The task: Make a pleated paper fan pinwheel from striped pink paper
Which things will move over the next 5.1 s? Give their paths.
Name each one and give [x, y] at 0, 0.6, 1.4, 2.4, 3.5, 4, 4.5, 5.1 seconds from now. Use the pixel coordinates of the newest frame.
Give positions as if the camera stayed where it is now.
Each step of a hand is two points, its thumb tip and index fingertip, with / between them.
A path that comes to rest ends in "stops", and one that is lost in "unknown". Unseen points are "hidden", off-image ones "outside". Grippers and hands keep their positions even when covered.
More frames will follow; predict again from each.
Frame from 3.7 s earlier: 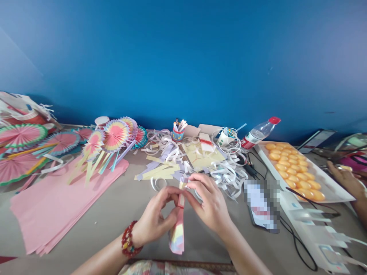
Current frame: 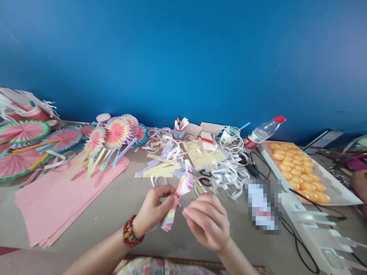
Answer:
left hand: [176, 194]/[177, 203] [174, 198]/[177, 202] [176, 199]/[178, 203] [178, 201]/[182, 203] [180, 203]/[182, 197] [179, 202]/[183, 192] [177, 199]/[181, 190] [177, 198]/[180, 191]
right hand: [190, 210]/[185, 207] [185, 198]/[180, 198] [186, 198]/[182, 198] [188, 199]/[182, 195] [198, 193]/[192, 193] [195, 195]/[188, 196] [190, 205]/[183, 194] [191, 199]/[184, 193]

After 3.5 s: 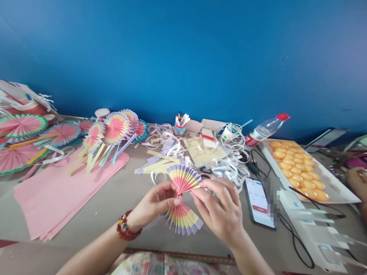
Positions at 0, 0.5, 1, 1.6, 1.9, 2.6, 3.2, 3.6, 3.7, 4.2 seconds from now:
left hand: [181, 200]/[182, 194] [179, 199]/[183, 189] [178, 196]/[181, 186] [178, 195]/[181, 188] [178, 194]/[179, 189] [178, 190]/[181, 187] [181, 193]/[184, 193] [178, 193]/[182, 197] [177, 193]/[180, 198] [175, 197]/[181, 196]
right hand: [199, 190]/[193, 190] [196, 192]/[189, 193] [191, 202]/[184, 190] [191, 196]/[185, 190] [188, 194]/[184, 190] [188, 190]/[182, 195] [189, 191]/[186, 197] [202, 202]/[192, 193] [211, 200]/[204, 191] [192, 202]/[190, 192]

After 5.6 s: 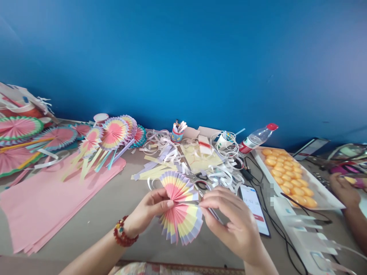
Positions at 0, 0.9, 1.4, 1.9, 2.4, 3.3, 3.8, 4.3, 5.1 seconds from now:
left hand: [174, 202]/[181, 199] [176, 207]/[184, 203] [176, 210]/[184, 204] [177, 209]/[184, 205] [177, 210]/[185, 206] [178, 209]/[184, 205] [177, 207]/[184, 204] unknown
right hand: [206, 208]/[203, 211] [208, 208]/[209, 217] [208, 209]/[211, 218] [208, 208]/[201, 205] [208, 208]/[197, 203] [203, 206]/[198, 207] [204, 206]/[197, 208] [205, 206]/[201, 211] [205, 208]/[200, 213]

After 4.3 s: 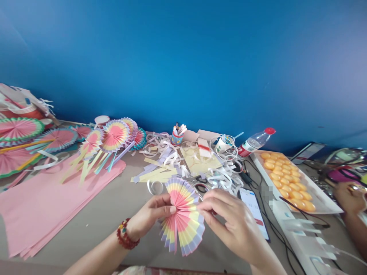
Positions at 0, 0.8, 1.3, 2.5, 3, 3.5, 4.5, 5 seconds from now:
striped pink pleated paper fan: [179, 210] [179, 210] [179, 209] [178, 208] [178, 207] [178, 206] [178, 207] [176, 202]
right hand: [205, 208]/[201, 214] [205, 210]/[201, 216] [199, 210]/[194, 216] [193, 209]/[189, 217] [192, 209]/[189, 216] [196, 207]/[192, 211] [202, 208]/[196, 210] [200, 211]/[193, 197]

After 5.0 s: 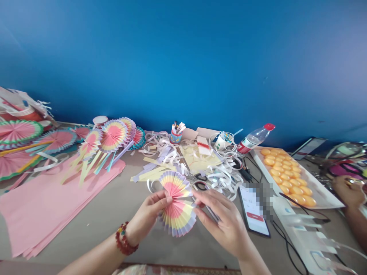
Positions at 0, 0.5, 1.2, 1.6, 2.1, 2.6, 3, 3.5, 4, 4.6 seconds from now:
striped pink pleated paper fan: [175, 200] [176, 200] [177, 206] [177, 207] [178, 210] [178, 213] [179, 212] [177, 207] stops
left hand: [173, 198]/[177, 199] [174, 197]/[177, 202] [176, 204]/[180, 209] [174, 205]/[179, 218] [175, 210]/[181, 221] [175, 214]/[180, 224] [176, 215]/[178, 226] [174, 209]/[177, 218] [174, 207]/[176, 216] [174, 207]/[177, 215]
right hand: [199, 208]/[191, 195] [196, 217]/[189, 220] [189, 205]/[182, 205] [185, 206]/[180, 204] [184, 210]/[180, 209] [184, 210]/[181, 211] [185, 209]/[182, 210] [182, 205]/[178, 204] [181, 203]/[177, 203] [182, 202]/[179, 204]

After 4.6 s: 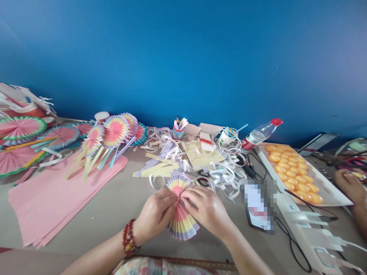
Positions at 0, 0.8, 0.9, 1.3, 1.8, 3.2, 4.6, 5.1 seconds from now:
striped pink pleated paper fan: [179, 200] [179, 200] [179, 200] [179, 199] [177, 199] [173, 192] [174, 194] [175, 196]
white tape backing strip: hidden hidden hidden hidden [184, 196] [184, 230] stops
left hand: [176, 202]/[179, 210] [177, 202]/[179, 210] [177, 202]/[179, 210] [176, 201]/[179, 208] [175, 194]/[177, 202] [169, 189]/[169, 192] [171, 193]/[172, 197] [171, 194]/[173, 198]
right hand: [184, 197]/[181, 200] [186, 197]/[182, 201] [186, 197]/[182, 201] [187, 196]/[183, 201] [191, 198]/[190, 203] [201, 200]/[199, 191] [200, 194]/[198, 190] [200, 193]/[194, 189]

